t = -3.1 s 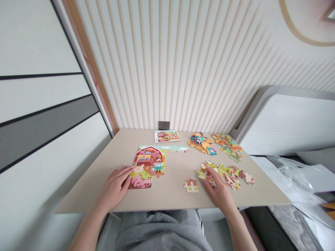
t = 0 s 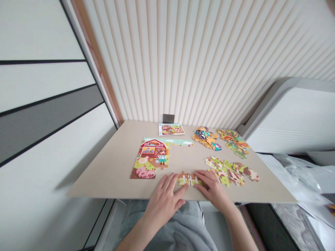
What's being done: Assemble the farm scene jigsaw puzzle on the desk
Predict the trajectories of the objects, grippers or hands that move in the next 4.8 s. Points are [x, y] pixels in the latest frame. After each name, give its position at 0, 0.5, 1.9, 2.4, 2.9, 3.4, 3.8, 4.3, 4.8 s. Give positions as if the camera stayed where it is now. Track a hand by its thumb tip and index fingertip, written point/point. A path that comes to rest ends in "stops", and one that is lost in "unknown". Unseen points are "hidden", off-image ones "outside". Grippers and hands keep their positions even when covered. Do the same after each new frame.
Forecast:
fence puzzle piece with green tab: [184, 179] [184, 179] [185, 178] [184, 178] [187, 177] [183, 177] [183, 177] [178, 175] [177, 175]
brown and green fence puzzle piece: hidden hidden hidden hidden [212, 161] [212, 161] [211, 160] [187, 176] [187, 176]
left hand: [184, 200]/[188, 184] [180, 199]/[184, 187] [180, 199]/[184, 186] [180, 199]/[184, 186] [180, 198]/[184, 186] [177, 199]/[183, 186] [173, 198]/[178, 183] stops
right hand: [197, 185]/[194, 174] [197, 184]/[192, 177] [196, 185]/[188, 182] [199, 184]/[188, 180] [196, 187]/[190, 177] [205, 176]/[200, 169] [209, 164]/[206, 156] [190, 180]/[185, 167] [187, 180]/[180, 167]

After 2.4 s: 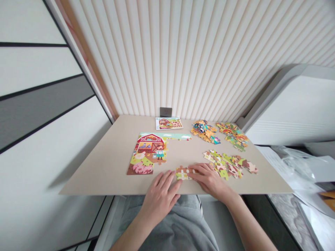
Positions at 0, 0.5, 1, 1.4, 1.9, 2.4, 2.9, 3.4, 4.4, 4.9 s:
fence puzzle piece with two white posts: [192, 172] [193, 174] [198, 171] stops
fence puzzle piece with green tab: [182, 174] [184, 173] [180, 172] [180, 172] [175, 170] [174, 170] [173, 169] [174, 169] [174, 170] [176, 171]
brown and green fence puzzle piece: hidden [210, 155] [210, 155] [210, 154] [185, 170] stops
left hand: [178, 193]/[182, 180] [178, 192]/[182, 180] [175, 193]/[180, 180] [171, 192]/[175, 178] [171, 192]/[175, 177] [172, 190]/[174, 177] [171, 190]/[173, 177] [172, 190]/[174, 177] [171, 191]/[174, 177] [172, 191]/[175, 179]
right hand: [197, 177]/[186, 174] [194, 181]/[188, 172] [203, 170]/[199, 163] [207, 157]/[205, 149] [188, 175]/[183, 162] [185, 174]/[177, 162] [195, 175]/[191, 162] [197, 175]/[193, 162] [201, 179]/[194, 171] [206, 182]/[199, 176]

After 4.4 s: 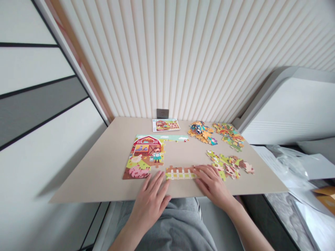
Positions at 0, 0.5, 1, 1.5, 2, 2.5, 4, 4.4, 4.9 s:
puzzle piece with pink and white figure: [211, 170] [211, 170] [211, 170] [211, 170] [211, 170] [210, 170] [181, 154] stops
left hand: [169, 194]/[171, 180] [169, 195]/[173, 182] [168, 197]/[173, 183] [124, 177]/[126, 165] [124, 174]/[122, 161] stops
right hand: [199, 181]/[192, 173] [204, 184]/[197, 178] [207, 183]/[201, 177] [216, 182]/[214, 176] [214, 178]/[217, 170] [212, 174]/[211, 164] [183, 157]/[182, 148] [183, 159]/[182, 148] [186, 158]/[184, 149]

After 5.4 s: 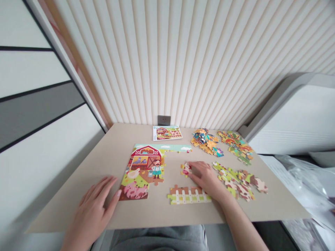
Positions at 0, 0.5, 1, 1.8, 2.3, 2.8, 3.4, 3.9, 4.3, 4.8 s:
puzzle piece with pink and white figure: [186, 169] [194, 171] stops
green puzzle piece with white and red details: [218, 167] [218, 166] [216, 164] [167, 153] [167, 154] [171, 154] [183, 153] [176, 156] stops
left hand: [118, 194]/[116, 179] [118, 194]/[117, 178] [118, 194]/[117, 178] [134, 178]/[140, 167] [161, 161]/[164, 159] [160, 161]/[164, 160] [156, 159]/[161, 158] [168, 167]/[173, 162] [173, 171]/[177, 163] [159, 157]/[165, 152]
right hand: [190, 173]/[188, 164] [214, 170]/[212, 161] [217, 169]/[217, 159] [174, 159]/[169, 157] [174, 158]/[168, 155] [173, 160]/[172, 151] [188, 156]/[187, 146] [182, 160]/[178, 152] stops

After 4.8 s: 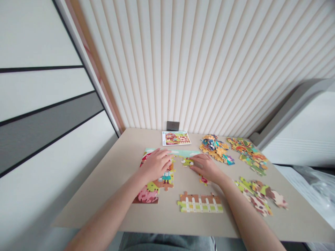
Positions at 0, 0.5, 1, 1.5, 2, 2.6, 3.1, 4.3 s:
green puzzle piece with white and red details: [187, 162] [188, 164] [188, 166] [196, 161] stops
left hand: [170, 162]/[174, 157] [149, 151]/[153, 149] [160, 160]/[164, 158] [160, 161]/[165, 158] [161, 162]/[165, 159] [162, 163]/[166, 160] [162, 163]/[166, 160] [153, 157]/[156, 154]
right hand: [192, 167]/[189, 159] [193, 169]/[189, 161] [193, 171]/[188, 163] [203, 166]/[199, 157] [201, 165]/[198, 159] [201, 165]/[195, 164] [202, 165]/[196, 162] [252, 213]/[255, 204]

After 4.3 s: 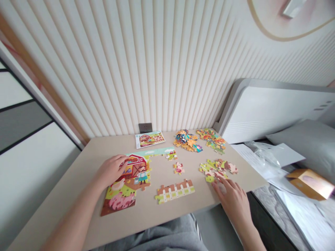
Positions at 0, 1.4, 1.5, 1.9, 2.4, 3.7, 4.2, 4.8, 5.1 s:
lime green grass puzzle piece: [204, 168] [204, 168] [204, 168] [204, 165] [181, 158] [165, 158] [166, 164] [163, 167] [162, 166]
green puzzle piece with pink patch: [210, 177] [200, 179] [200, 179] [200, 179] [200, 179] hidden hidden hidden hidden
left hand: [127, 162]/[131, 159] [129, 162]/[133, 159] [129, 162]/[133, 159] [130, 162]/[134, 159] [132, 164]/[137, 159] [139, 166]/[143, 164] stops
right hand: [216, 185]/[218, 178] [207, 173]/[210, 170] [207, 173]/[210, 170] [207, 170]/[209, 163] [186, 162]/[184, 154] [169, 161]/[167, 156] [168, 167]/[167, 161] [166, 173]/[165, 167] [168, 170]/[165, 167]

